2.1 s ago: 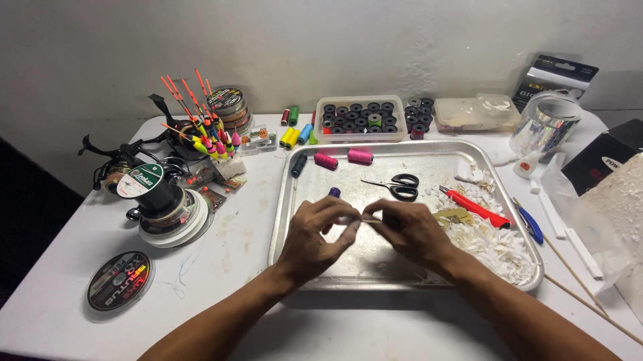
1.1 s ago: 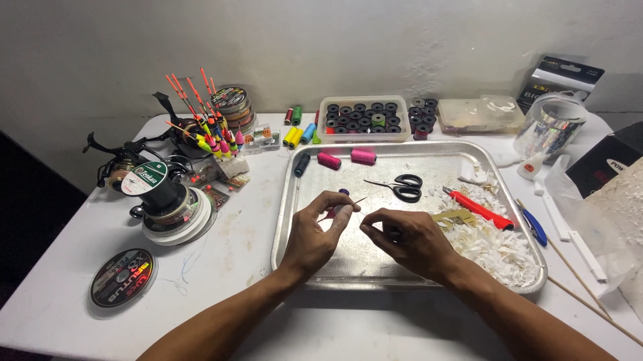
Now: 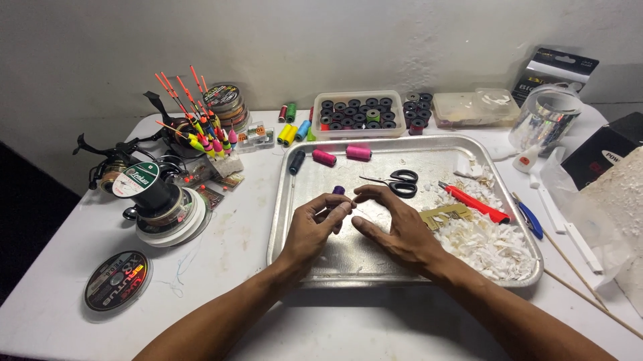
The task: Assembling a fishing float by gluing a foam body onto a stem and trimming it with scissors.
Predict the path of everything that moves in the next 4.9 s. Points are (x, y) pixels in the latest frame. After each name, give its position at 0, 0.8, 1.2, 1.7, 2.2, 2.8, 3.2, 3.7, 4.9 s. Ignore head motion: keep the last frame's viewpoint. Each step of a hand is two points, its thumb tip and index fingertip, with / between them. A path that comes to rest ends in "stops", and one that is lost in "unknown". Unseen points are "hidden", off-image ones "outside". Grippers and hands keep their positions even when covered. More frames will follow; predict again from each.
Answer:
left hand: (348, 204)/(353, 201) (348, 205)/(353, 203) (345, 200)/(359, 203) (351, 207)/(360, 212) (350, 209)/(357, 216) (344, 202)/(354, 208) (342, 202)/(350, 204) stops
right hand: (354, 222)/(356, 192) (358, 203)/(356, 199) (362, 200)/(363, 196) (363, 203)/(362, 201) (363, 210)/(362, 209) stops

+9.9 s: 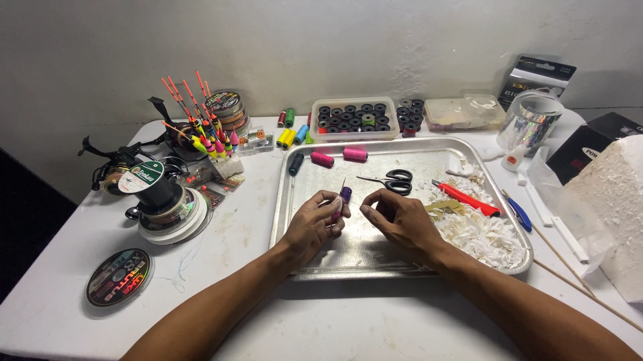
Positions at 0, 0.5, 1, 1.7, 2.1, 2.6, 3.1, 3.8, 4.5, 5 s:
pink and white fishing float with stem: (338, 208) (339, 208) (340, 208) (341, 208) (340, 210) (342, 210) (341, 209) (340, 209) (349, 220) (335, 214)
purple thread spool: (346, 194) (346, 194) (346, 194) (346, 194) (346, 194) (346, 194) (346, 194) (346, 194) (363, 203) hidden
left hand: (338, 199)/(344, 200) (341, 201)/(345, 199) (338, 200)/(348, 201) (341, 202)/(343, 200) (340, 201)/(347, 199) (338, 201)/(349, 204) (338, 200)/(351, 204) (343, 202)/(344, 199) (358, 226)/(361, 213) (344, 221)/(349, 209)
right hand: (365, 208)/(363, 207) (365, 208)/(363, 207) (366, 207)/(364, 207) (365, 209)/(363, 208) (365, 209)/(364, 207) (366, 208)/(364, 207) (364, 208)/(363, 206) (365, 209)/(364, 207) (368, 213)/(362, 205) (357, 230)/(353, 227)

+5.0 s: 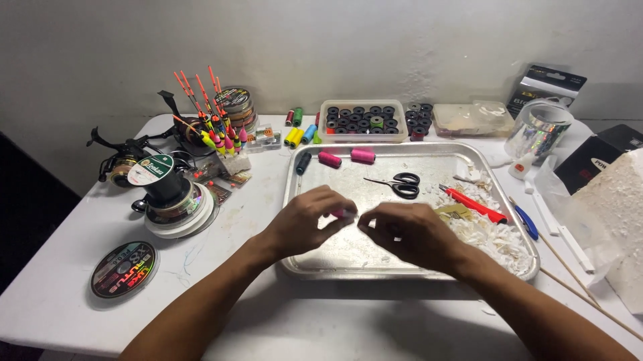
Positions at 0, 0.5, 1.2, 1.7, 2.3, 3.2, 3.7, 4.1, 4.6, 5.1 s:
pink and white fishing float with stem: (344, 214) (341, 213) (346, 221) (347, 219) (345, 221) (350, 226) stops
left hand: (352, 221)/(358, 209) (351, 222)/(357, 208) (357, 231)/(364, 219) (357, 229)/(365, 216) (354, 229)/(360, 220) (359, 234)/(364, 225) (363, 235)/(368, 228) (362, 235)/(364, 227) stops
right hand: (365, 231)/(361, 227) (368, 233)/(364, 230) (376, 214)/(374, 208) (377, 232)/(374, 228) (370, 259)/(367, 259) (383, 232)/(379, 229) (387, 210)/(383, 206) (379, 211)/(383, 211) (372, 231)/(372, 225) (372, 239)/(370, 239)

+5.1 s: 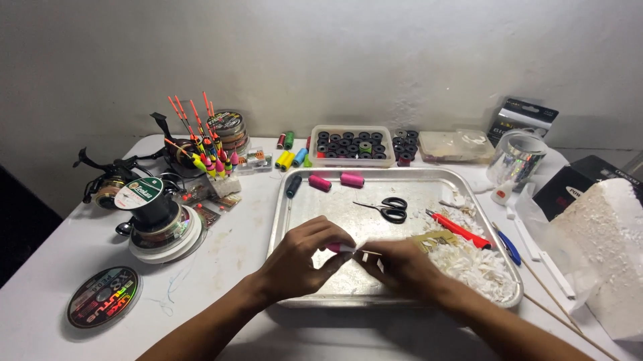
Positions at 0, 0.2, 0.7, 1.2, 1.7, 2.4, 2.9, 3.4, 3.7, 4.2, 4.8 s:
pink and white fishing float with stem: (342, 248) (341, 252) (344, 252) (346, 254) (344, 254) (332, 240) (330, 239) (332, 241) (335, 244) (335, 244) (337, 249)
left hand: (352, 253)/(352, 250) (352, 256)/(352, 255) (353, 259)/(358, 253) (357, 260)/(361, 255) (355, 259)/(357, 254) (342, 247)/(347, 241) (339, 246)/(344, 240) (342, 246)/(342, 243) (346, 249)/(345, 246) (346, 252)/(349, 245) (347, 254)/(352, 249)
right hand: (361, 261)/(359, 261) (364, 273)/(363, 278) (370, 241)/(371, 242) (371, 231)/(366, 229) (365, 233)/(367, 233) (349, 282)/(345, 281) (348, 278)/(342, 278) (349, 279)/(351, 283) (355, 259)/(355, 258) (352, 280)/(350, 277) (361, 249)/(358, 250)

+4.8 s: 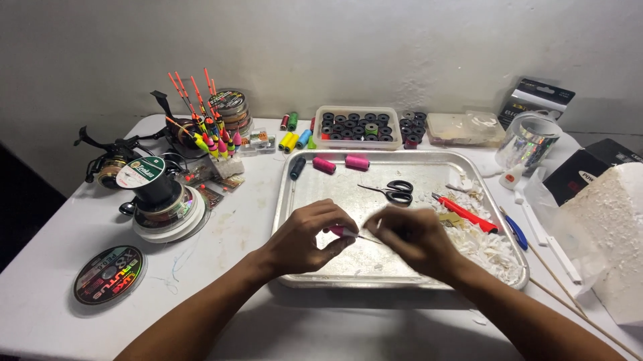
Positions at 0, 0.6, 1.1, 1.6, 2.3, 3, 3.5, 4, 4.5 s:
left hand: (354, 238)/(359, 232) (354, 239)/(359, 232) (356, 239)/(362, 232) (357, 243)/(361, 236) (351, 230)/(355, 220) (363, 242)/(372, 233) (359, 241)/(366, 232) (354, 235)/(361, 226) (353, 232)/(360, 222)
right hand: (368, 233)/(364, 233) (378, 213)/(372, 209) (375, 218)/(369, 213) (372, 221)/(368, 217) (358, 273)/(360, 276) (385, 214)/(380, 210) (375, 236)/(371, 229) (365, 244)/(364, 237) (363, 258)/(361, 257)

